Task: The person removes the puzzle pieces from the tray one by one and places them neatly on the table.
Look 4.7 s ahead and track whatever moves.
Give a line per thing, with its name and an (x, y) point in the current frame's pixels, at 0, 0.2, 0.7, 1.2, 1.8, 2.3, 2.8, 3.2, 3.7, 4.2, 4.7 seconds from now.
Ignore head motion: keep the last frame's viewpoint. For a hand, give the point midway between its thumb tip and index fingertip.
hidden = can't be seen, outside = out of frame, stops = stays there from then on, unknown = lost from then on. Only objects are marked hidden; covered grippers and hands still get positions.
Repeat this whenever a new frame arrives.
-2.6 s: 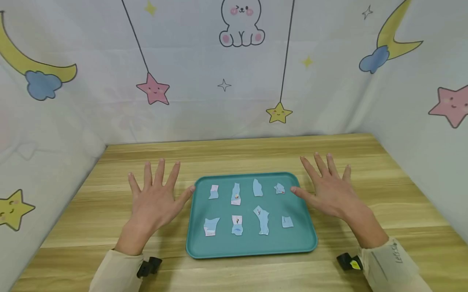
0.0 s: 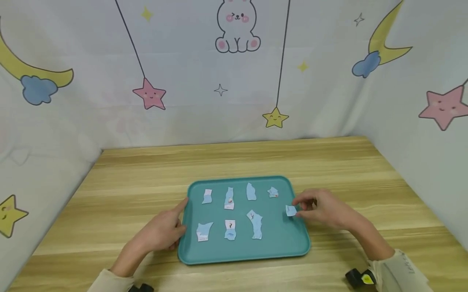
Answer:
small square blue puzzle piece: (291, 211) (295, 206) (301, 199) (306, 192) (306, 184) (300, 181) (297, 182) stops
right hand: (289, 210) (293, 205) (300, 199) (303, 191) (303, 183) (297, 179) (294, 179) (293, 179) (294, 180) (292, 183) (285, 188)

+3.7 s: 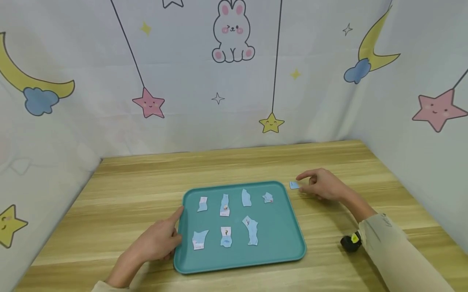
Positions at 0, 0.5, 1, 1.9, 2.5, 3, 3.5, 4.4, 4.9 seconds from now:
right hand: (292, 184) (290, 187) (283, 192) (267, 209) (260, 216) (256, 225) (252, 229) stops

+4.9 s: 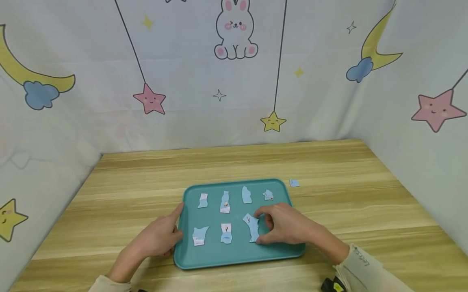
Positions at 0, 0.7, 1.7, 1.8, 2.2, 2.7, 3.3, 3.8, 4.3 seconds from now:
long bent blue puzzle piece: (253, 227) (258, 219) (270, 213) (272, 212) (280, 208) (290, 204) (302, 195) (309, 191) (312, 186)
right hand: (251, 228) (256, 221) (268, 215) (270, 214) (278, 210) (287, 205) (300, 197) (306, 192) (308, 187)

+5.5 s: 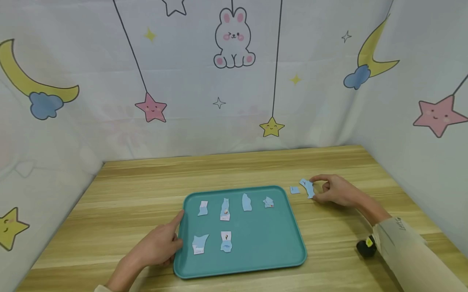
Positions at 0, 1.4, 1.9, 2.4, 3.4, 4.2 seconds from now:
right hand: (306, 188) (301, 182) (292, 187) (282, 194) (255, 210) (238, 225)

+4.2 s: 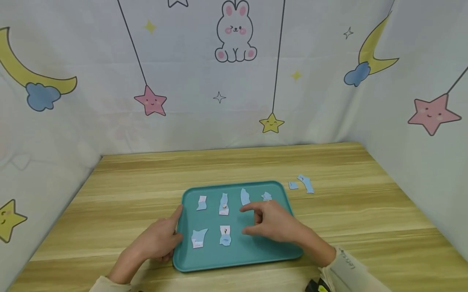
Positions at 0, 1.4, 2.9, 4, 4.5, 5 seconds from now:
blue and white puzzle piece with red mark: (225, 235) (225, 235) (226, 235) (237, 229) (245, 226) (254, 219)
right hand: (237, 220) (226, 233) (225, 235) (236, 229) (243, 225) (252, 219)

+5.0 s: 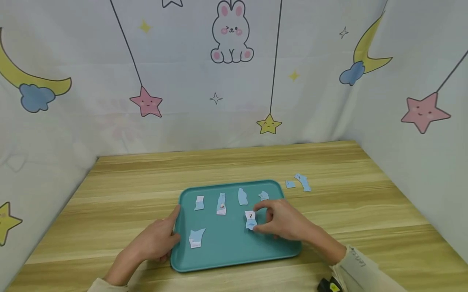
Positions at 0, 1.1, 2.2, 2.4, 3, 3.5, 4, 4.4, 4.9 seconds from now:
blue and white puzzle piece with red mark: (251, 220) (267, 215) (286, 206) (289, 204) (303, 197) (311, 193) (316, 189) (319, 187) (319, 185)
right hand: (249, 220) (264, 213) (282, 206) (286, 204) (301, 197) (308, 193) (313, 188) (316, 185) (315, 185)

